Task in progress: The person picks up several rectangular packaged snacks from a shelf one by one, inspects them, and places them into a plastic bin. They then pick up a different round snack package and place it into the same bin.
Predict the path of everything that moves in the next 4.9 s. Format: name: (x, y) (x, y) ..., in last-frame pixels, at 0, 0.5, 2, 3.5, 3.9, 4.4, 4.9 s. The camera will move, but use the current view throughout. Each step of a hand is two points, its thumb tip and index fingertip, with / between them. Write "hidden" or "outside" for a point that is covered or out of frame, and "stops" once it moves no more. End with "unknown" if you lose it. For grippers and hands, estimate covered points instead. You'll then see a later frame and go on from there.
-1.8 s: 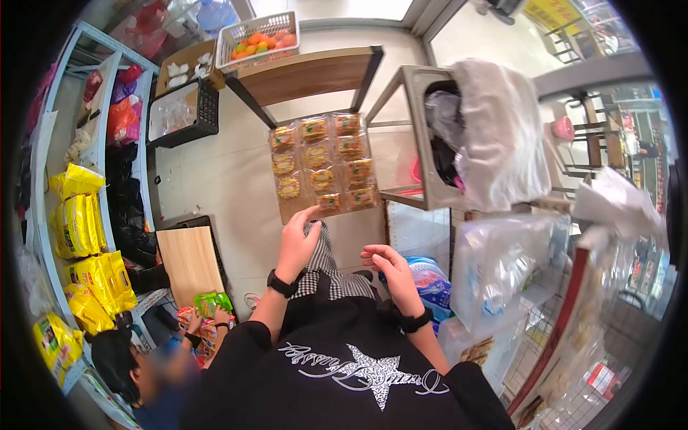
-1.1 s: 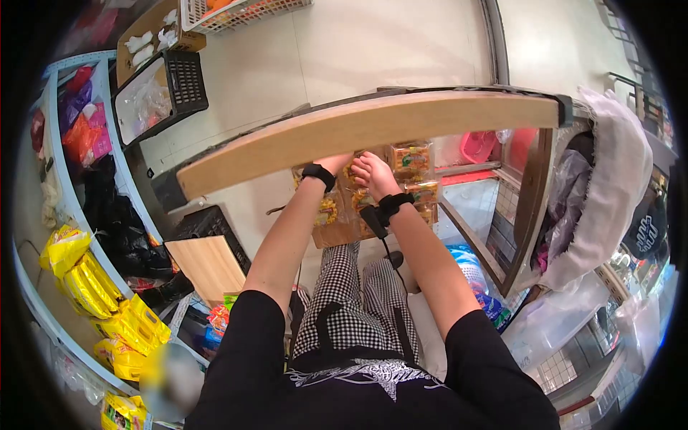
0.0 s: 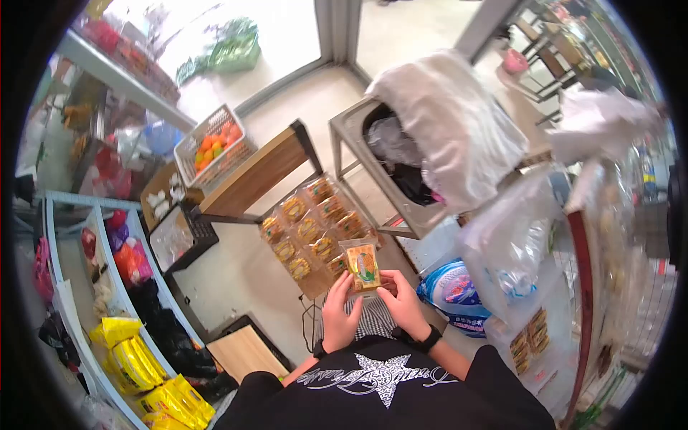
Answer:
rectangular orange snack packet: (363, 266) (516, 340) (522, 343) hidden hidden hidden hidden
rectangular orange snack packet: (272, 229) (272, 229) (272, 229) (272, 229) (272, 229) (272, 227) (287, 246)
left hand: (359, 298)/(350, 277) (497, 367)/(515, 343) (522, 359)/(520, 345) (244, 304)/(240, 287) (251, 279)/(249, 273) (266, 225)/(260, 220) (275, 251)/(269, 244)
right hand: (378, 289)/(380, 276) (515, 359)/(520, 351) (519, 359)/(520, 351) (327, 306)/(321, 295) (297, 279)/(294, 275) (282, 241)/(282, 242) (287, 248)/(289, 244)

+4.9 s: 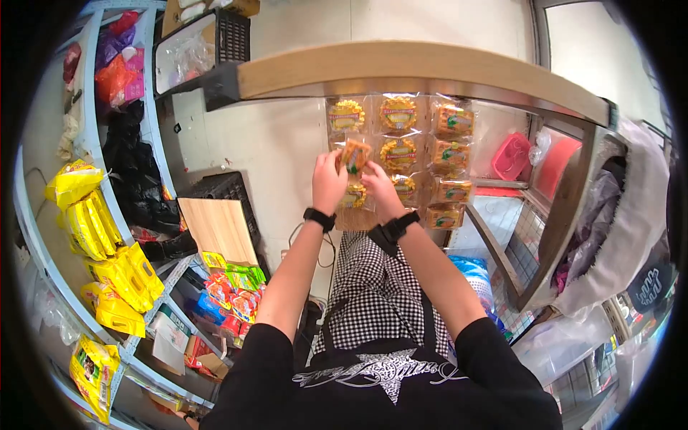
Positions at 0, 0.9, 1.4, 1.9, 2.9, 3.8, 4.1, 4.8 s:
rectangular orange snack packet: (355, 157) (472, 375) (463, 417) (474, 422) (465, 405) (468, 398) stops
left hand: (341, 168)/(337, 151) outside outside outside (457, 425)/(463, 418) (468, 422)/(469, 412) outside/(480, 428) outside/(448, 424)
right hand: (361, 175)/(364, 163) outside/(480, 425) outside outside (454, 425)/(460, 420) (461, 415)/(460, 407) (468, 429)/(474, 425) outside

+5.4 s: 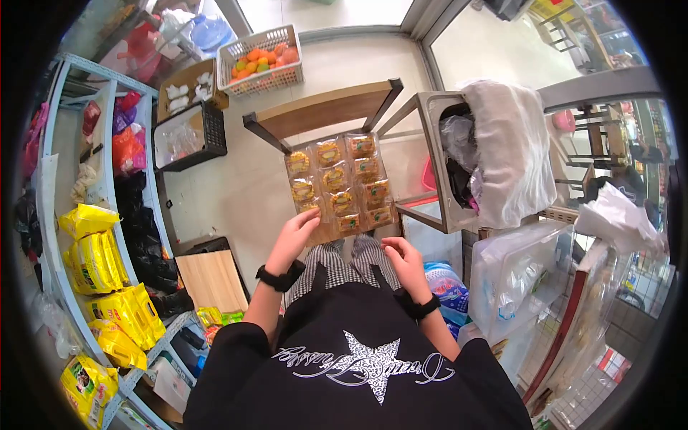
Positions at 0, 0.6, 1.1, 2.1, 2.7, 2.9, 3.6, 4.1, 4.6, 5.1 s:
rectangular orange snack packet: (375, 191) (378, 199) (378, 216) (466, 298) (474, 364) (469, 374) stops
left hand: (315, 219)/(317, 210) (370, 191)/(366, 181) (371, 213)/(368, 203) (469, 344)/(469, 333) (476, 394)/(487, 384) (471, 399)/(480, 390) (478, 384)/(473, 385) (477, 389)/(477, 386) (491, 371)/(498, 361) (436, 331)/(440, 313)
right hand: (386, 249)/(384, 243) (379, 198)/(375, 201) (383, 217)/(381, 215) (477, 353)/(485, 345) (474, 401)/(479, 398) (468, 406)/(474, 404) (472, 394)/(478, 392) (475, 394)/(477, 390) (479, 394)/(480, 389) (474, 347)/(471, 341)

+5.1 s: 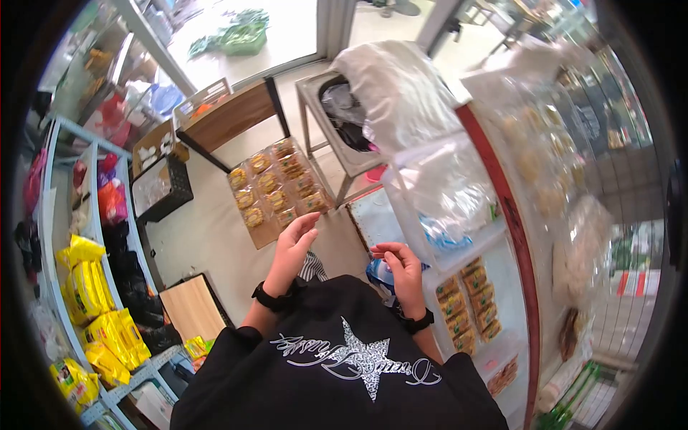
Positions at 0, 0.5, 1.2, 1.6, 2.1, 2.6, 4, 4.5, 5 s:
rectangular orange snack packet: (304, 185) (304, 185) (312, 195) (307, 204) (372, 247) (472, 312) (468, 356) stops
left hand: (314, 231)/(318, 215) (269, 193)/(271, 195) (293, 183)/(292, 176) (289, 191)/(286, 186) (362, 245)/(356, 235) (478, 334)/(482, 314) (480, 375)/(476, 362) (449, 314)/(448, 297) (323, 244)/(327, 231)
right hand: (386, 254)/(378, 247) (308, 187)/(306, 186) (304, 186)/(304, 189) (302, 187)/(308, 185) (390, 250)/(393, 234) (486, 344)/(495, 332) (472, 370)/(480, 365) (478, 352)/(482, 344) (397, 272)/(395, 260)

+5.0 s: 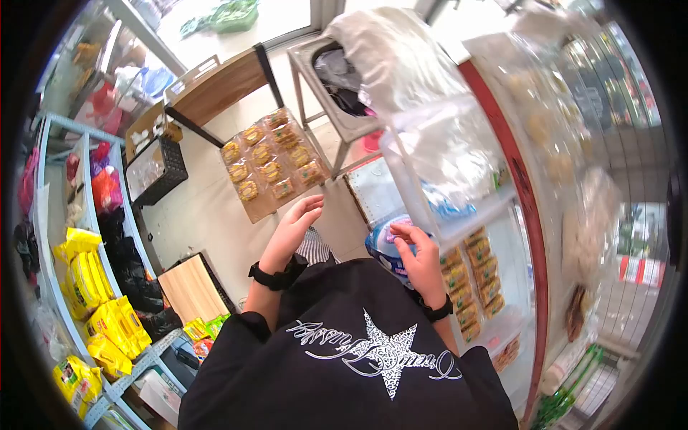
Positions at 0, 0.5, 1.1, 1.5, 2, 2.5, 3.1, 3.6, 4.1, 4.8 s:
rectangular orange snack packet: (286, 135) (286, 135) (293, 143) (286, 150) (320, 164) (451, 249) (458, 262) stops
left hand: (316, 210)/(321, 196) (249, 143)/(251, 144) (280, 135)/(277, 124) (277, 143)/(269, 135) (305, 164)/(297, 133) (442, 272)/(467, 242) (464, 285)/(466, 259) (462, 283)/(467, 259) (426, 230)/(432, 215) (259, 145)/(262, 139)
right hand: (398, 239)/(395, 226) (284, 153)/(284, 156) (285, 141)/(288, 144) (278, 140)/(283, 140) (318, 171)/(330, 144) (450, 285)/(476, 265) (467, 289)/(471, 278) (450, 280)/(452, 270) (453, 278)/(453, 262) (301, 159)/(296, 158)

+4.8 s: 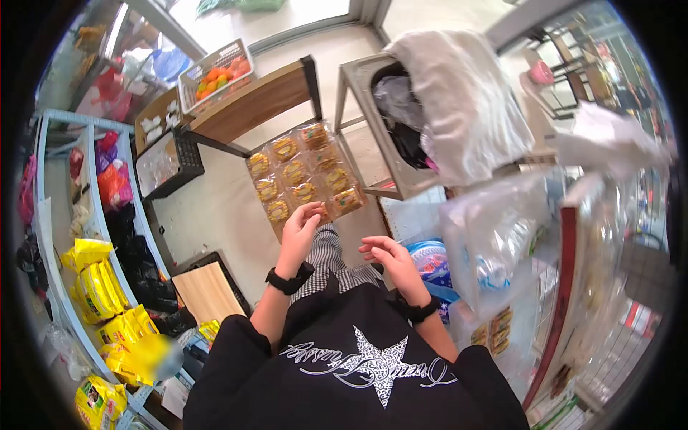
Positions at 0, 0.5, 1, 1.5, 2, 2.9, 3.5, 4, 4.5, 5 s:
rectangular orange snack packet: (314, 135) (314, 135) (316, 138) (324, 182) (436, 297) (487, 343) (480, 335) stops
left hand: (317, 216)/(318, 204) (295, 142)/(295, 141) (304, 137)/(303, 128) (315, 189)/(310, 182) (423, 320)/(423, 304) (483, 352)/(493, 343) (473, 350)/(476, 338) (465, 350)/(472, 348) (477, 351)/(483, 348) (420, 311)/(427, 303)
right hand: (372, 250)/(363, 243) (319, 154)/(317, 156) (313, 143)/(313, 143) (328, 190)/(331, 184) (440, 329)/(452, 312) (482, 362)/(493, 358) (473, 355)/(475, 349) (461, 361)/(469, 352) (468, 359)/(474, 353) (460, 341)/(463, 334)

